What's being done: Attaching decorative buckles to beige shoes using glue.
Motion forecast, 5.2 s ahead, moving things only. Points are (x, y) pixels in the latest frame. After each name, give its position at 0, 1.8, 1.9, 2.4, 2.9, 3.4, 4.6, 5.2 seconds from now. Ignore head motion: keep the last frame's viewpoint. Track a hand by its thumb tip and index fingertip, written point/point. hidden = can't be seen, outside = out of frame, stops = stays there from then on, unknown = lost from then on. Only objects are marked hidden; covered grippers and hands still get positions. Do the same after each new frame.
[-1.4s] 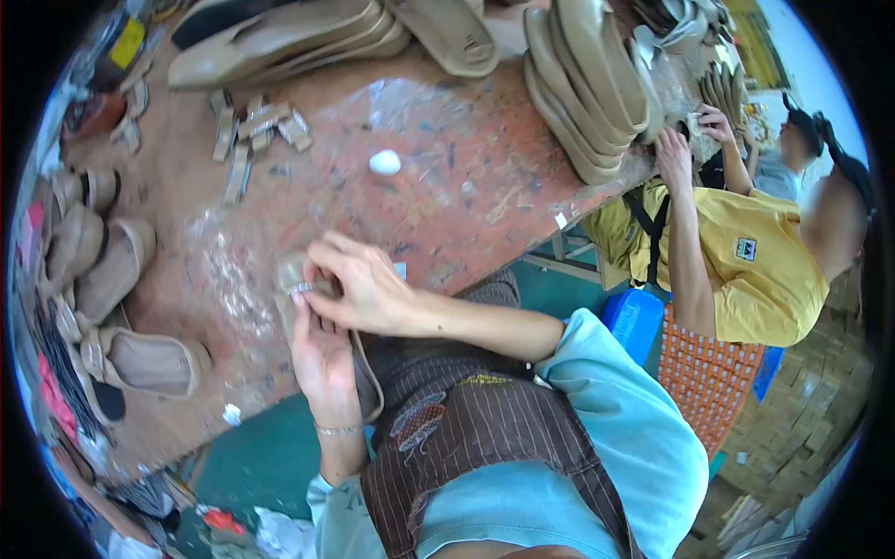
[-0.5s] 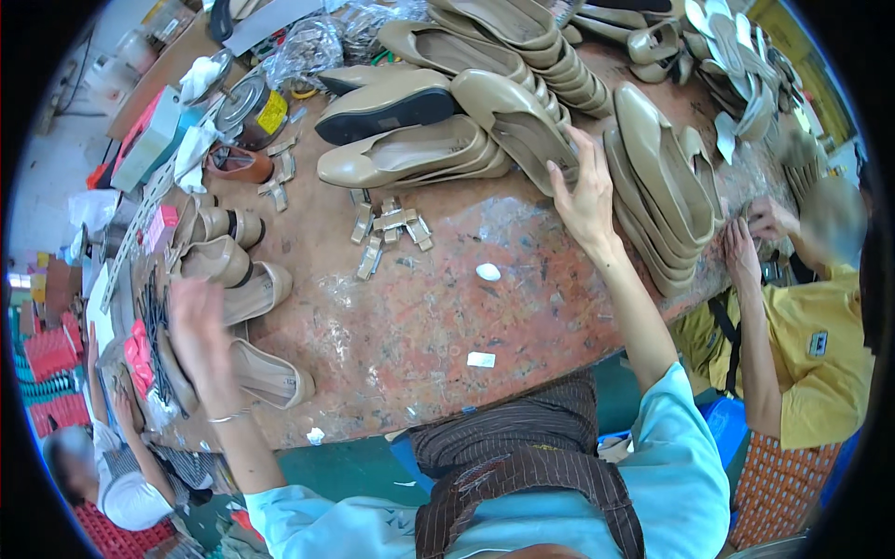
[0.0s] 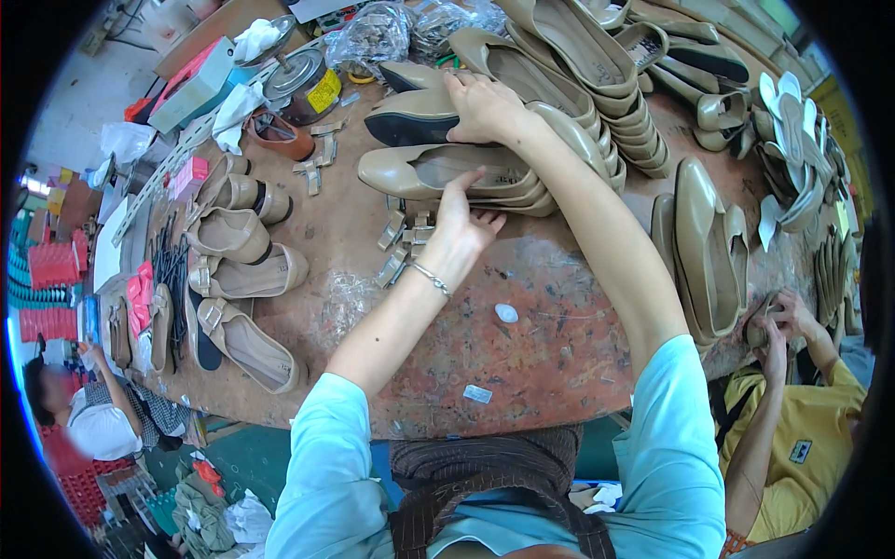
small white glue bottle: (506, 313) (506, 313) (506, 313) (506, 313) (517, 328) (481, 389) (479, 386) (543, 296)
nested stack of beige shoes: (454, 179) (311, 324) (308, 356) stops
glossy beige shoe: (417, 119) (421, 334) (428, 340) (430, 379) (434, 381) (440, 411) stops
glossy beige shoe: hidden (338, 315) (338, 344) stops
left hand: (482, 166)/(478, 183) (347, 369)/(305, 332) (371, 383)/(338, 343) (439, 422)/(427, 377) (438, 371)/(427, 354) (454, 403)/(448, 385) (456, 397)/(451, 389) (453, 399)/(447, 396)
right hand: (457, 132)/(452, 76) (407, 399)/(401, 361) (416, 413)/(411, 377) (517, 325)/(540, 300) (509, 334)/(519, 321) (489, 394)/(486, 377) (491, 390)/(490, 380) (543, 314)/(557, 286)

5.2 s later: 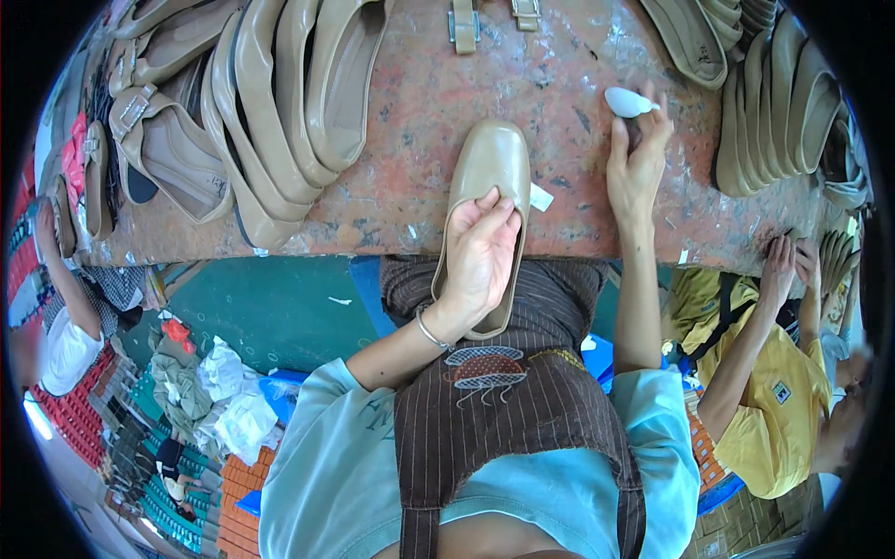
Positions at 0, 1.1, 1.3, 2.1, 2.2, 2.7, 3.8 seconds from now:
glossy beige shoe: (345, 77) (345, 77) (345, 77) (345, 77) (345, 77) (345, 77) (359, 45)
beige strap with rhinestone buckle: (463, 25) (493, 168) (495, 167) (501, 173) (507, 177) (528, 208) hidden
left hand: (500, 200)/(492, 196) (506, 198)/(511, 172) (499, 190)/(506, 167) (495, 163)/(507, 154) (480, 161)/(505, 153) (432, 201)/(514, 165) (322, 30)/outside
right hand: (620, 122)/(647, 98) (518, 185)/(511, 148) (515, 185)/(512, 150) (505, 194)/(513, 155) (507, 196)/(517, 155) (518, 219)/(543, 186) (593, 103)/(637, 84)

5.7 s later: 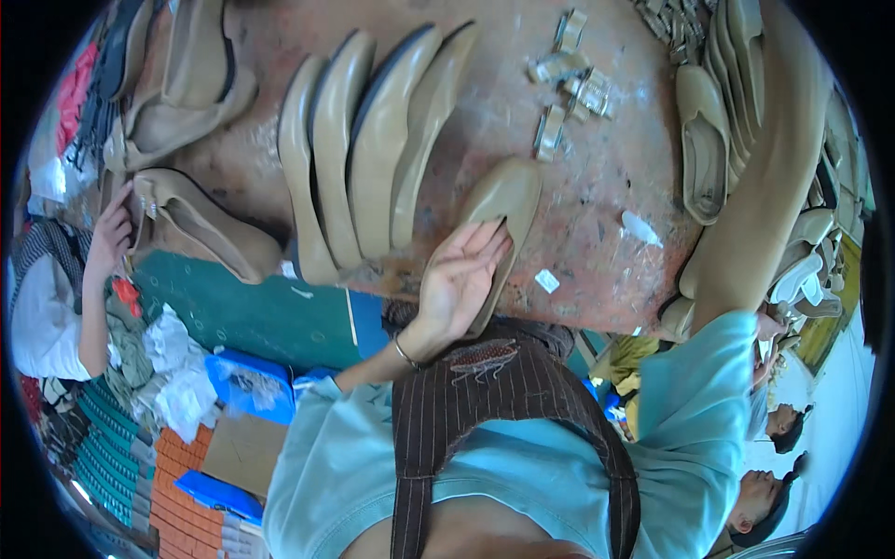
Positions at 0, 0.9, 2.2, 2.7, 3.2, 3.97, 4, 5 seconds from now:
small white glue bottle: (639, 228) (639, 228) (639, 228) (639, 228) (639, 228) (632, 242) (626, 251) (548, 272)
glossy beige shoe: (492, 238) (484, 238) (490, 239) (483, 241) (476, 236) (487, 274) stops
left hand: (482, 260)/(488, 218) (485, 270)/(494, 204) (485, 271)/(493, 218) (491, 260)/(488, 233) (476, 254)/(488, 210) (497, 279)/(483, 283) (497, 279)/(485, 282) (507, 282)/(498, 278)

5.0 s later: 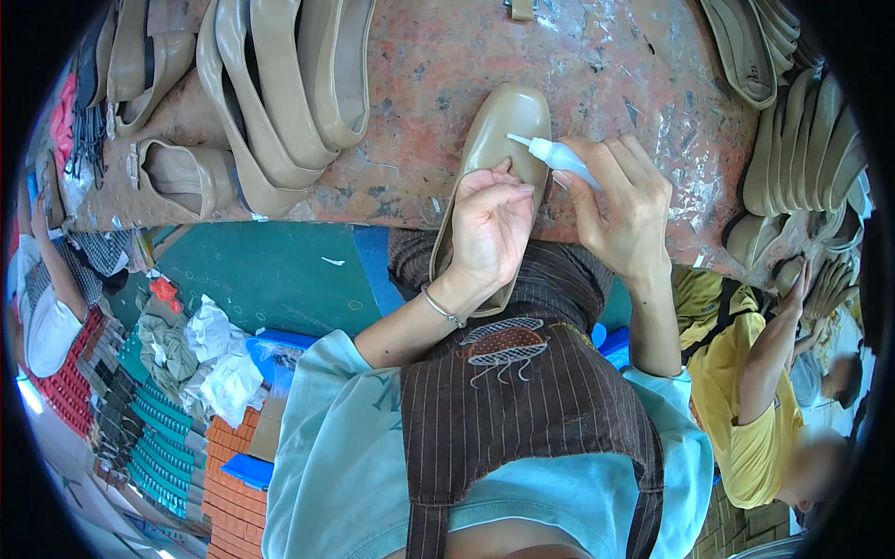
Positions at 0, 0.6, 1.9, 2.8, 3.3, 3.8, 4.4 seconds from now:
small white glue bottle: (562, 158) (567, 161) (639, 79) stops
glossy beige shoe: (494, 189) (495, 190) (495, 191) (490, 194) (489, 192) (473, 201) hidden
beige strap with rhinestone buckle: (522, 8) (522, 8) (522, 8) (504, 138) (501, 132) (503, 164) hidden
left hand: (514, 189)/(500, 182) (518, 188)/(494, 192) (511, 188)/(493, 174) (511, 180)/(525, 132) (502, 155)/(515, 122) (495, 157)/(508, 131) outside/(119, 25)
right hand: (566, 173)/(570, 146) (568, 173)/(573, 150) (638, 124)/(696, 103) (523, 136)/(525, 133) (516, 132)/(526, 126) (546, 174)/(578, 110) (627, 113)/(657, 96)

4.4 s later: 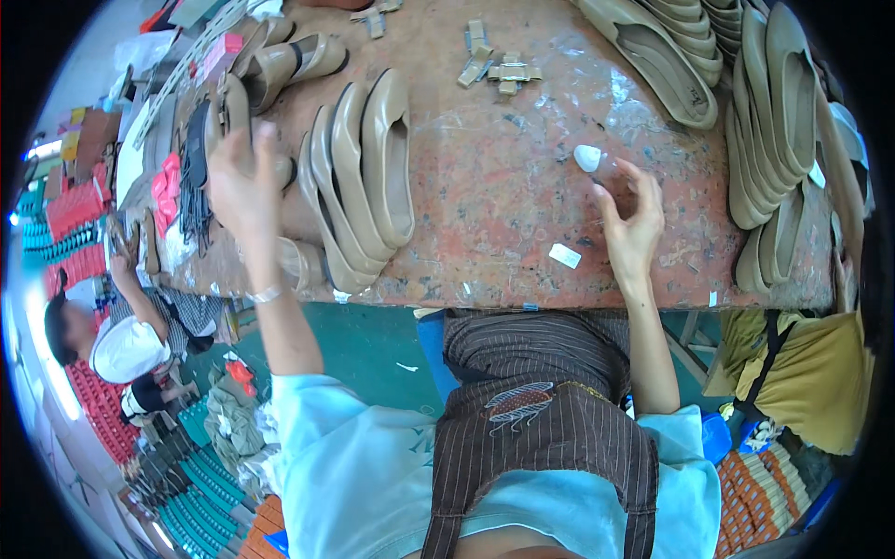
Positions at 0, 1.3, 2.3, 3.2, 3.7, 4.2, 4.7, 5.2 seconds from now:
small white glue bottle: (589, 158) (584, 238) (569, 230) (579, 154) stops
glossy beige shoe: (231, 123) (215, 167) (215, 167) (215, 167) hidden hidden hidden hidden
glossy beige shoe: (389, 157) (530, 265) (530, 266) (533, 266) (535, 269) (535, 270) (535, 273) (238, 241)
beige strap with rhinestone buckle: hidden hidden hidden (514, 71) (614, 85) (537, 218) (537, 218) hidden
left hand: (270, 123)/(241, 139) (540, 256)/(534, 230) (550, 253)/(547, 219) (546, 258)/(529, 251) (546, 256)/(528, 254) (543, 250)/(546, 222) (535, 222)/(546, 212) (180, 261)/(186, 226)
right hand: (599, 187)/(618, 163) (580, 250)/(587, 224) (571, 239)/(581, 226) (596, 117)/(590, 93) (619, 104)/(622, 82) (555, 233)/(553, 205) (556, 233)/(553, 209) (623, 208)/(624, 188)

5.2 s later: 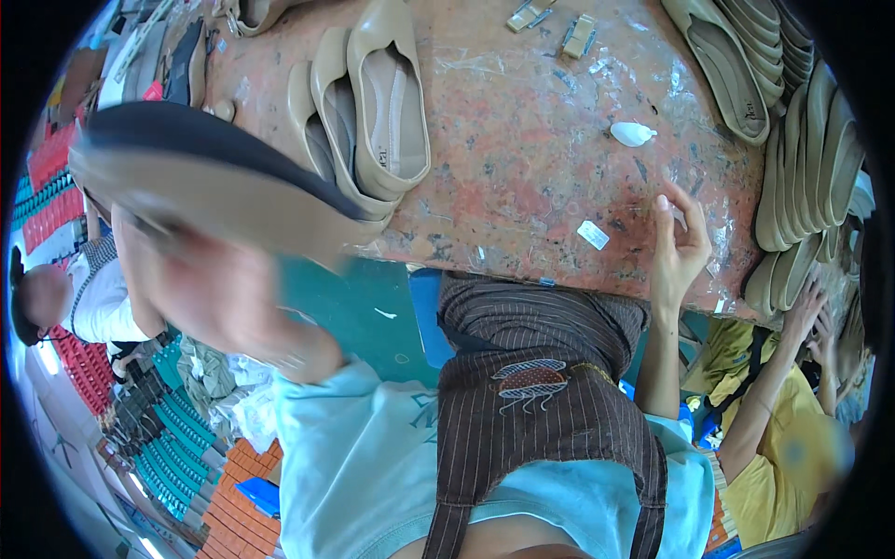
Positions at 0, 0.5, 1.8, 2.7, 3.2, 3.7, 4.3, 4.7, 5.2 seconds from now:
small white glue bottle: (632, 134) (632, 134) (605, 201) (597, 195) (598, 196) (641, 174) (681, 107) stops
glossy beige shoe: (217, 182) (209, 74) stops
glossy beige shoe: (389, 98) (392, 99) (546, 225) stops
beige strap with rhinestone buckle: (579, 36) (579, 36) (579, 36) (579, 36) (579, 36) (579, 36) (579, 36) (593, 61) (561, 179)
left hand: (141, 216)/(149, 170) (361, 92)/(327, 58) (570, 220)/(567, 180) (576, 223)/(568, 178) (576, 223)/(570, 179) (572, 223)/(565, 181) (567, 223)/(562, 193) (565, 220)/(559, 199) (567, 211)/(573, 188)
right hand: (661, 200)/(665, 179) (615, 148)/(645, 122) (603, 212)/(610, 190) (601, 205)/(608, 195) (600, 206)/(607, 194) (643, 188)/(649, 180) (631, 128)/(652, 103) (614, 80)/(613, 71) (587, 178)/(581, 178)

